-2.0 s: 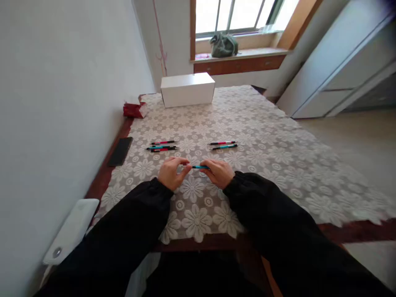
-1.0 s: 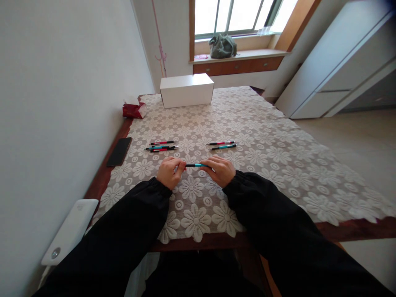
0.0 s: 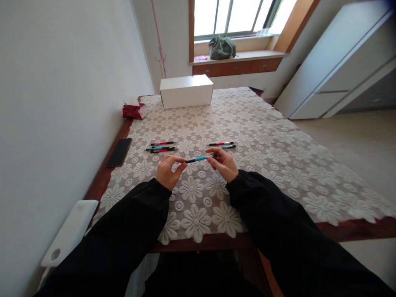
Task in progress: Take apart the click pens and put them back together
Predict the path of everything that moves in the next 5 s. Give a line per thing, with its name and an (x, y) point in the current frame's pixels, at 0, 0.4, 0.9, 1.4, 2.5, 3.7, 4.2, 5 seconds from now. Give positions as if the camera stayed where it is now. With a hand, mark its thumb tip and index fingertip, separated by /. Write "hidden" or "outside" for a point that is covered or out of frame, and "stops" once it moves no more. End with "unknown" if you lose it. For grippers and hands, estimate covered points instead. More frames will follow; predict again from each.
blue click pen with black grip: (200, 158) (200, 162) (201, 164) (201, 162) (202, 163) (218, 144) stops
left hand: (186, 164)/(185, 162) (187, 166)/(185, 167) (187, 168)/(186, 167) (186, 166)/(184, 166) (188, 167)/(186, 164) (186, 169)/(188, 169) (173, 162)/(172, 153) (163, 158)/(161, 147)
right hand: (206, 158)/(206, 153) (205, 165)/(202, 160) (205, 165)/(205, 165) (208, 162)/(206, 153) (209, 159)/(210, 163) (224, 145)/(223, 145) (221, 148)/(217, 140) (221, 149)/(218, 140)

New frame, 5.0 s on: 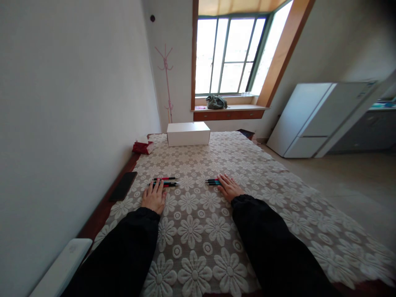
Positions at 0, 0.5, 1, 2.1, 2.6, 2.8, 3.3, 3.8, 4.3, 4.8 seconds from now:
blue click pen barrel: hidden hidden hidden (164, 188) (187, 197) (193, 204) (194, 207) (194, 206) (192, 209) (193, 210)
right hand: (219, 186)/(216, 178) (219, 186)/(217, 177) (218, 187)/(216, 178) (218, 185)/(214, 174) (194, 210)/(191, 193) (197, 208)/(193, 205) (199, 208)/(194, 205) (198, 208)/(196, 208) (197, 212)/(197, 213) (197, 214)/(198, 215)

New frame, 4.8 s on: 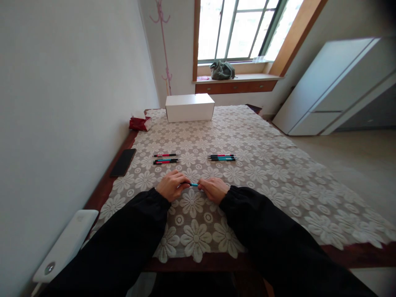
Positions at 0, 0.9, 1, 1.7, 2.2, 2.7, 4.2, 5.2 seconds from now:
blue click pen barrel: (194, 185) (196, 183) (195, 184) (194, 184) (197, 185) (198, 184) (215, 173) (215, 173)

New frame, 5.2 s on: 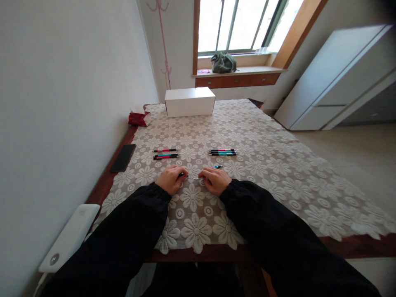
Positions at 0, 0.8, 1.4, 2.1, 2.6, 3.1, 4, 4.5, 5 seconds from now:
blue click pen barrel: (217, 167) (212, 169) (209, 171) (208, 171) (214, 167) (224, 165) stops
thin white ink refill: (195, 178) (197, 180) (202, 179) (205, 178) (205, 179) (197, 179) stops
left hand: (185, 177)/(187, 178) (189, 184)/(188, 183) (180, 179)/(185, 180) (191, 187)/(197, 187) (190, 186)/(197, 185) (188, 182)/(192, 181) (188, 183)/(194, 180) (186, 181)/(191, 181) (185, 182)/(190, 181)
right hand: (206, 180)/(200, 180) (204, 180)/(203, 180) (212, 169)/(208, 169) (213, 170)/(209, 170) (219, 166)/(214, 165) (205, 179)/(206, 180) (205, 178)/(206, 180) (204, 179)/(206, 180) (206, 172)/(206, 175)

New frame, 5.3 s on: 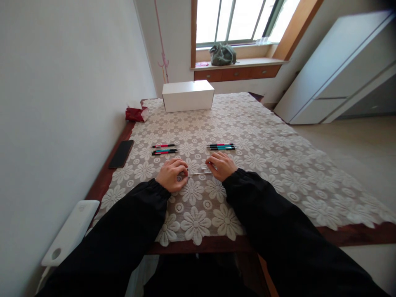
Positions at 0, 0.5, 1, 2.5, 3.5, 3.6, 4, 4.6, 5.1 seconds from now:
blue click pen barrel: (222, 160) (222, 160) (222, 160) (211, 163) (220, 161) (220, 161) (220, 161) (206, 169) (198, 174)
left hand: (186, 179)/(187, 177) (186, 176)/(186, 176) (187, 175)/(186, 176) (190, 178)/(189, 179) (190, 178)/(190, 179) (190, 177)/(189, 178) (195, 181)/(194, 178) (191, 175)/(191, 176) (192, 177)/(194, 175)
right hand: (208, 164)/(207, 166) (206, 166)/(205, 168) (203, 172)/(204, 174) (210, 173)/(211, 174) (201, 176)/(201, 177) (202, 173)/(202, 175) (194, 178)/(195, 179) (207, 170)/(206, 170) (198, 177)/(196, 177)

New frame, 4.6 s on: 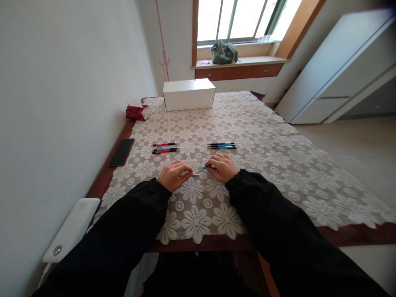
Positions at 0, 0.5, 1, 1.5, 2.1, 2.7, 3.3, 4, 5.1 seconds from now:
blue click pen barrel: (207, 167) (199, 173) (198, 176) (203, 174) (212, 159) (205, 167) (200, 172) stops
left hand: (192, 174)/(192, 174) (193, 176)/(194, 174) (192, 176)/(196, 174) (190, 172)/(195, 163) (189, 177)/(189, 176) (189, 171)/(189, 171) (190, 173)/(191, 171) (191, 175)/(192, 169) (192, 174)/(191, 174)
right hand: (207, 169)/(207, 169) (199, 176)/(197, 176) (197, 179)/(195, 178) (202, 172)/(197, 159) (212, 164)/(209, 158) (207, 168)/(200, 166) (201, 174)/(196, 171) stops

